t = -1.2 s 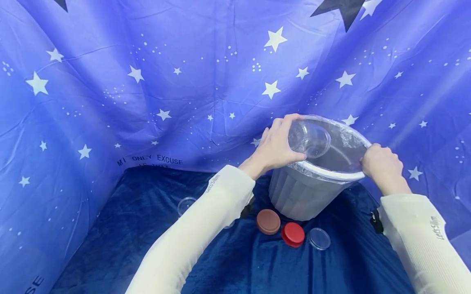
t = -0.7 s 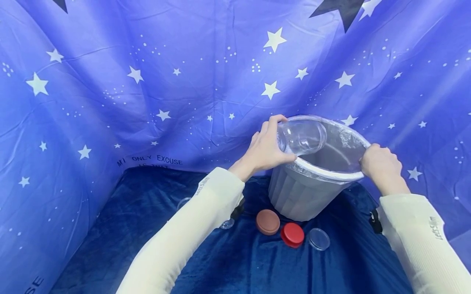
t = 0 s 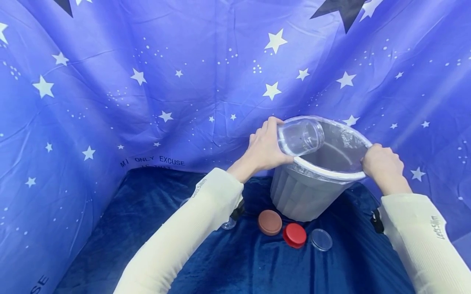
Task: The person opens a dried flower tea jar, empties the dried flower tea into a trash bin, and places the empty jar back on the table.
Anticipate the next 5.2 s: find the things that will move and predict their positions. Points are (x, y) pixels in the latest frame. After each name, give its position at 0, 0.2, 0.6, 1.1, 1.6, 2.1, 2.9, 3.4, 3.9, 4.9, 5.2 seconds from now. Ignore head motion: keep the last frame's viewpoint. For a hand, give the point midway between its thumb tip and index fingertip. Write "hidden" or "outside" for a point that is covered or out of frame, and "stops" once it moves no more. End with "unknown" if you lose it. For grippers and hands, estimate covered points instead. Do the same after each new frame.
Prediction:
clear plastic jar: (300, 137) (299, 137) (295, 140) (291, 140) (277, 139) (252, 141) (230, 139) (220, 150) (217, 161) (193, 172) (188, 176)
left hand: (295, 140) (295, 140) (291, 143) (290, 142) (280, 141) (255, 140) (235, 136) (225, 148) (221, 160) (197, 169) (192, 173)

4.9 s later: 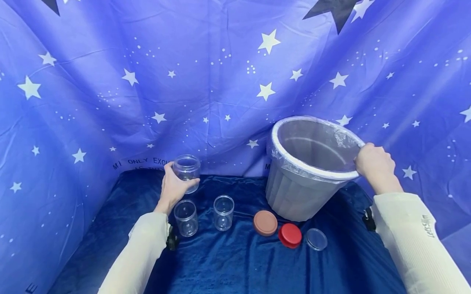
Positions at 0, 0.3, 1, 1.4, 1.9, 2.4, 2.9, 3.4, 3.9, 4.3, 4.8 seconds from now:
clear plastic jar: (187, 173) (182, 177) (178, 182) (177, 188) (181, 191) (180, 192) (181, 194) stops
left hand: (191, 171) (186, 175) (182, 180) (182, 185) (185, 189) (185, 190) (185, 193) (186, 196) stops

